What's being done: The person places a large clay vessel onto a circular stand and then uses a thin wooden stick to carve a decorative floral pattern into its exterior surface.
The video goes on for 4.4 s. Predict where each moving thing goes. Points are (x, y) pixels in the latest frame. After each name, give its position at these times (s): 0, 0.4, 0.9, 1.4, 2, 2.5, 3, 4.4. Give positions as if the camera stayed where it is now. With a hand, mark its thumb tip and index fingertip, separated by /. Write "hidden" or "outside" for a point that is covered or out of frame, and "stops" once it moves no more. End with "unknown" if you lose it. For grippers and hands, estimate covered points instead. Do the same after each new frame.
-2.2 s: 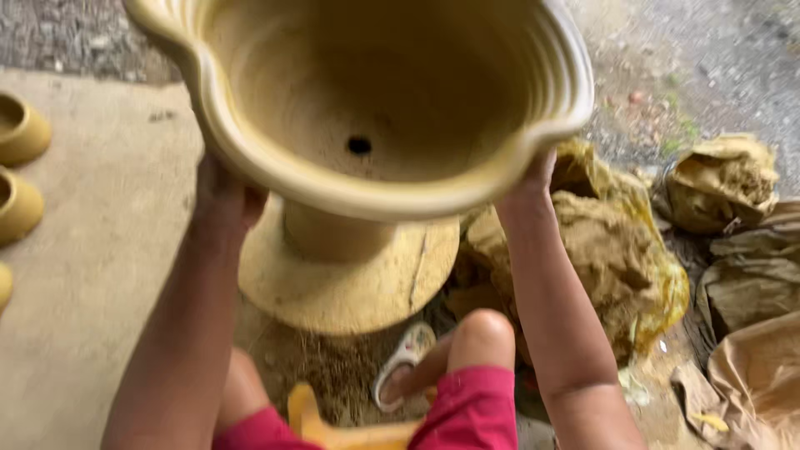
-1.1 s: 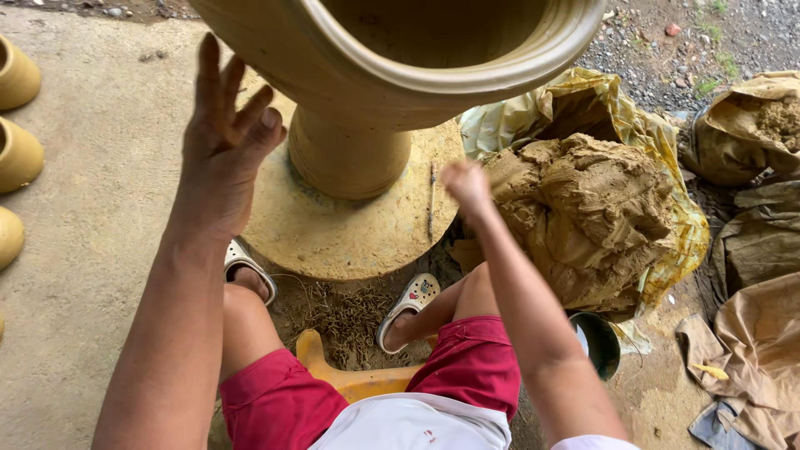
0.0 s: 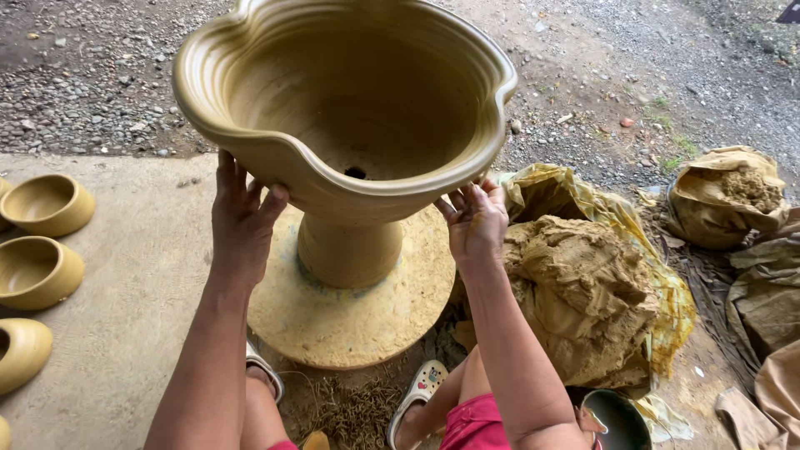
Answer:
large clay vessel with wavy rim: (346, 112) (360, 113) (360, 113) (360, 113) (378, 92) (373, 102) (361, 105) (361, 105)
thin wooden carving stick: hidden hidden (409, 362) (446, 357) (548, 296) (492, 312) (450, 342) (442, 331)
left hand: (288, 188)/(226, 135) (327, 337)/(333, 341) (359, 366)/(362, 344) (367, 353)/(372, 350) (377, 224)/(358, 156) (333, 180)/(334, 158) (411, 312)/(406, 312) (343, 303)/(353, 304)
right hand: (480, 186)/(476, 174) (430, 354)/(420, 354) (437, 381)/(439, 372) (434, 371)/(437, 338) (571, 325)/(570, 301) (491, 311)/(496, 302) (452, 352)/(460, 339) (447, 351)/(450, 336)

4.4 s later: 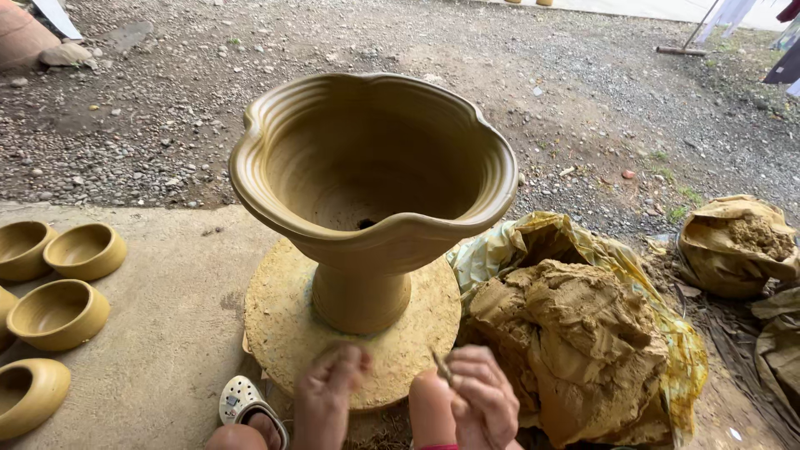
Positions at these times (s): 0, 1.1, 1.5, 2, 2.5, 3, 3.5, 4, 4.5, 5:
thin wooden carving stick: (450, 379) (414, 322) (410, 320) (413, 320) (453, 320) (486, 313) (492, 316) (428, 398) (442, 351) (428, 367)
left hand: (356, 349)/(365, 350) (379, 273)/(278, 221) (376, 275)/(278, 221) (373, 277)/(276, 222) (372, 276)/(276, 221) (371, 278)/(276, 220) (372, 278)/(276, 220) (364, 350)/(358, 312) (350, 344)/(351, 348) (351, 341)/(346, 329)
right hand: (452, 394)/(455, 380) (393, 287)/(397, 286) (390, 283)/(394, 283) (393, 286)/(395, 284) (427, 286)/(421, 284) (453, 284)/(448, 278) (462, 286)/(459, 276) (397, 376)/(391, 365) (409, 306)/(416, 304) (387, 315)/(390, 324)

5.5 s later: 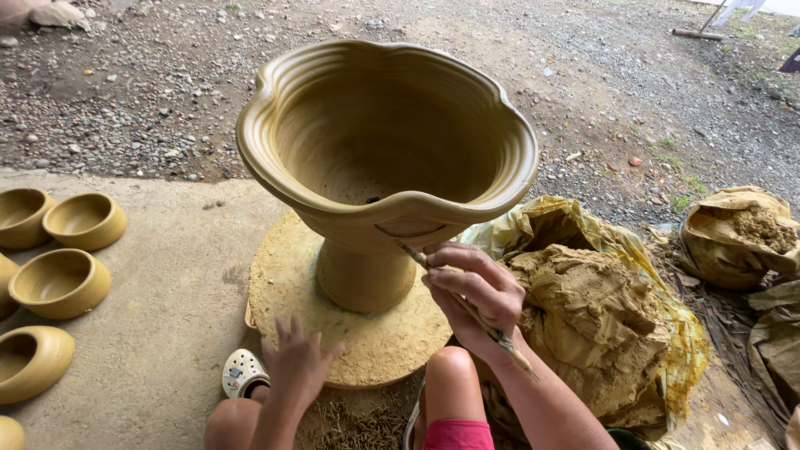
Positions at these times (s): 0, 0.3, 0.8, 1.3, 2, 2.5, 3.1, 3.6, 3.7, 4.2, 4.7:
thin wooden carving stick: (469, 309) (460, 297) (475, 296) (504, 296) (479, 367) (471, 294) (480, 297) (475, 298) (476, 300) (473, 302) (430, 369)
left hand: (338, 345)/(313, 350) (351, 392)/(319, 357) (348, 390)/(320, 360) (348, 393)/(324, 360) (357, 356)/(348, 358) (380, 253)/(280, 204) (389, 248)/(290, 201) (389, 250)/(288, 206) (389, 249)/(287, 206) (389, 249)/(287, 207) (392, 314)/(380, 290)
right hand: (425, 281)/(435, 277) (416, 263)/(421, 260) (430, 259)/(435, 256) (460, 258)/(466, 254) (434, 342)/(436, 343) (459, 259)/(469, 260) (467, 251)/(472, 256) (461, 255)/(465, 258) (458, 256)/(464, 260) (452, 256)/(459, 260) (405, 329)/(411, 327)

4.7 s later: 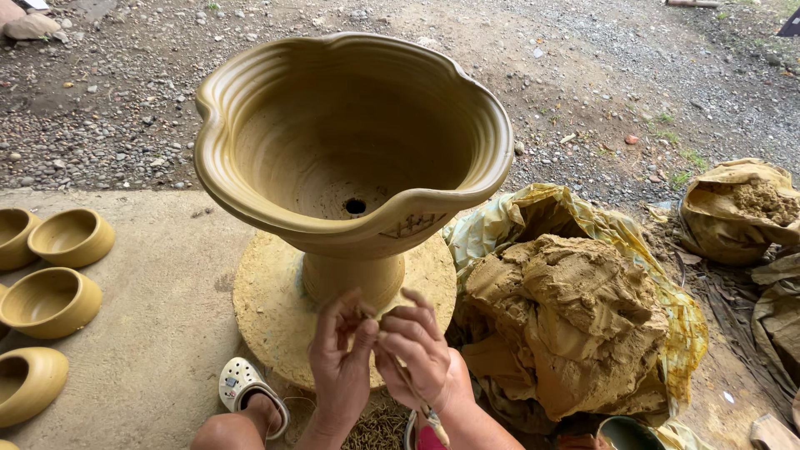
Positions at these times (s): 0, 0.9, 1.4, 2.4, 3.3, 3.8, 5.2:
thin wooden carving stick: (406, 379) (421, 310) (407, 296) (442, 298) (411, 313) (438, 299) (445, 311)
left hand: (367, 323)/(355, 298) (356, 253)/(254, 219) (355, 253)/(262, 221) (372, 256)/(267, 221) (363, 254)/(267, 220) (376, 254)/(267, 226) (373, 253)/(265, 220)
right hand: (378, 339)/(382, 338) (406, 272)/(415, 270) (395, 271)/(408, 267) (427, 272)/(436, 269) (399, 280)/(403, 280) (418, 267)/(423, 267) (416, 261)/(418, 263)

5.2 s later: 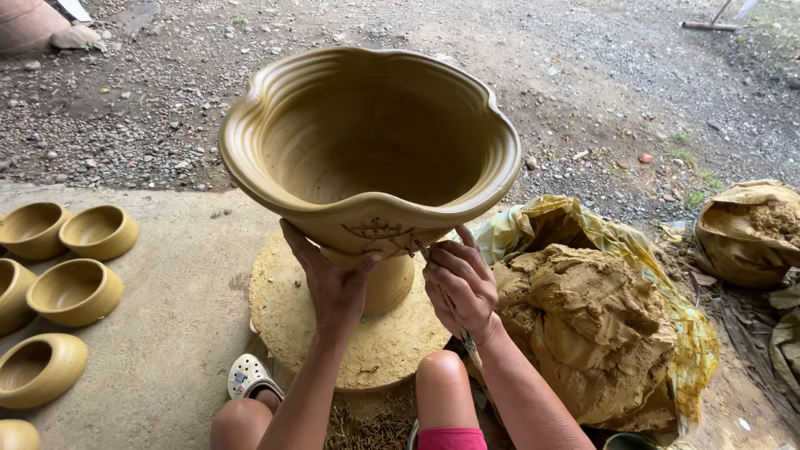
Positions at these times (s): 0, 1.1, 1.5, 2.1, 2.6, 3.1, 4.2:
thin wooden carving stick: (452, 312) (456, 312) (464, 313) (529, 285) (454, 383) (433, 317) (437, 308)
left hand: (385, 255)/(283, 219) (379, 257)/(279, 217) (373, 259)/(276, 212) (381, 259)/(279, 220) (387, 309)/(395, 318) (358, 248)/(265, 202) (382, 253)/(276, 211)
right hand: (426, 264)/(428, 265) (430, 275)/(430, 274) (430, 267)/(431, 265) (490, 242)/(489, 243) (418, 349)/(419, 353) (416, 278)/(422, 276) (429, 273)/(436, 275)

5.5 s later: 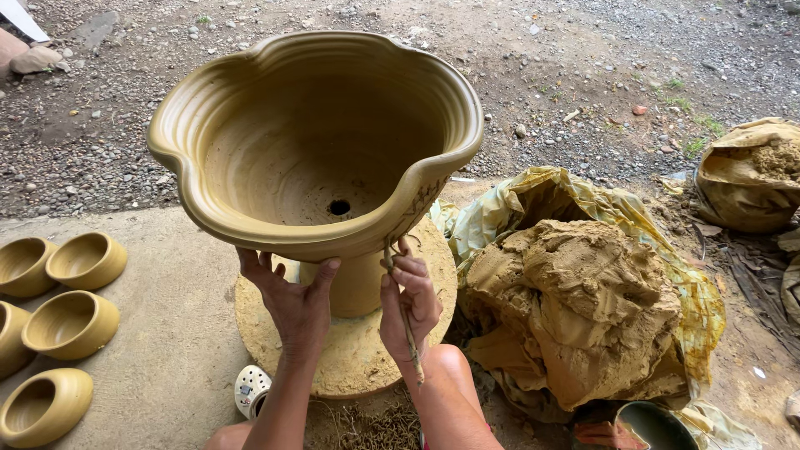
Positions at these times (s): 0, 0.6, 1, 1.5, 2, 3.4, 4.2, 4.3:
thin wooden carving stick: (404, 312) (427, 307) (385, 329) (360, 372) (422, 314) (412, 317) (418, 312) (411, 324)
left hand: (339, 259)/(236, 236) (342, 262)/(238, 239) (350, 262)/(243, 238) (285, 312)/(300, 289) (345, 299)/(276, 256) (341, 286)/(253, 246) (329, 286)/(244, 242) (329, 285)/(243, 241)
right hand: (386, 273)/(393, 277) (409, 257)/(412, 260) (375, 259)/(380, 274) (318, 333)/(321, 330) (404, 263)/(412, 263) (392, 271)/(396, 270) (399, 272)/(403, 273) (388, 282)/(390, 286)

